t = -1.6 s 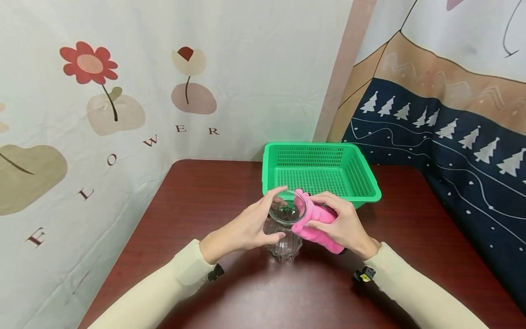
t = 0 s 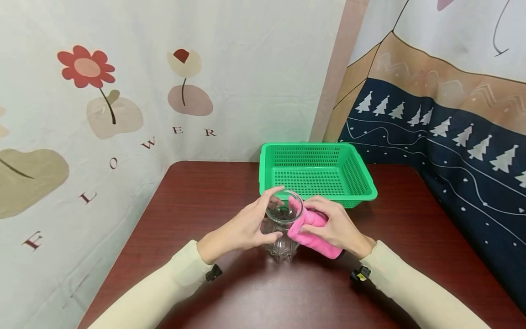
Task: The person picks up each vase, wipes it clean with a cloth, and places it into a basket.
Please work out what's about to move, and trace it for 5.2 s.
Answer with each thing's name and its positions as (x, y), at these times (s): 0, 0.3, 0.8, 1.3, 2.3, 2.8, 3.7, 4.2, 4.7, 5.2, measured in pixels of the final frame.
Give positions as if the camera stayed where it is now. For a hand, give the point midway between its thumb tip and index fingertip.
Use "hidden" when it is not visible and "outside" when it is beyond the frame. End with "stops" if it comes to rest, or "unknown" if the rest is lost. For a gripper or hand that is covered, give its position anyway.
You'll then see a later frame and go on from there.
pink cloth: (313, 232) (314, 234) (315, 238) (316, 244) (317, 245) (317, 246) (316, 236) (315, 231) stops
right hand: (292, 220) (292, 222) (293, 227) (293, 236) (293, 235) (293, 234) (292, 223) (294, 213) stops

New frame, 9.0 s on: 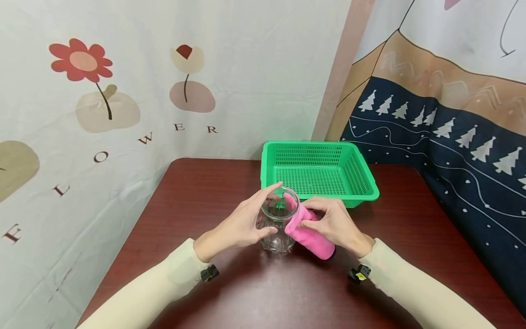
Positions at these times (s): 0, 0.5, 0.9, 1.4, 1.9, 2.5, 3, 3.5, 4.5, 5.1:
pink cloth: (308, 232) (311, 239) (313, 243) (313, 243) (312, 240) (310, 233) (308, 229) (309, 228) (310, 233) (312, 238)
right hand: (290, 218) (291, 225) (290, 229) (291, 228) (292, 226) (291, 218) (290, 212) (290, 212) (291, 218) (292, 227)

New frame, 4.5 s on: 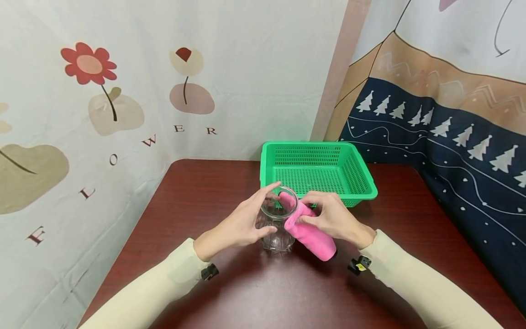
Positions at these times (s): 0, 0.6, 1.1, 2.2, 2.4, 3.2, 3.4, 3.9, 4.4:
pink cloth: (309, 232) (311, 238) (313, 242) (315, 243) (315, 243) (314, 239) (313, 237) (311, 234) (309, 230)
right hand: (290, 218) (292, 227) (291, 231) (290, 232) (290, 231) (290, 226) (290, 224) (289, 219) (288, 213)

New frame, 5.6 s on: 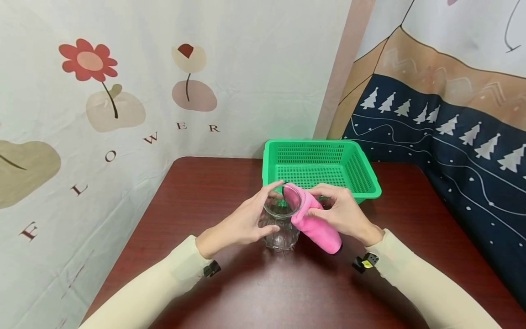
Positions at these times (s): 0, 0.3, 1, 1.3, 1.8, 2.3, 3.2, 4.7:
pink cloth: (313, 221) (310, 220) (307, 225) (307, 229) (309, 235) (311, 237) (309, 236) (306, 236)
right hand: (295, 206) (294, 206) (292, 212) (291, 217) (293, 225) (293, 227) (292, 223) (288, 222)

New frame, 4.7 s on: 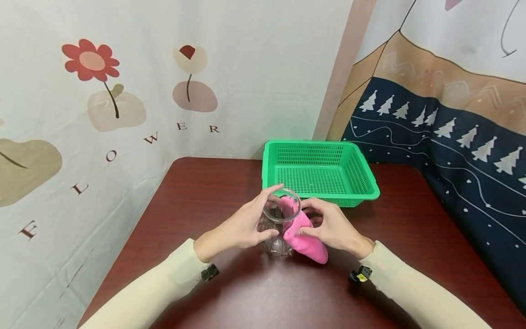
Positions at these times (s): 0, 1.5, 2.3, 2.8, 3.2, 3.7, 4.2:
pink cloth: (305, 236) (303, 224) (302, 235) (307, 243) (309, 245) (308, 245) (304, 240)
right hand: (288, 222) (291, 210) (287, 223) (289, 230) (291, 234) (290, 232) (287, 224)

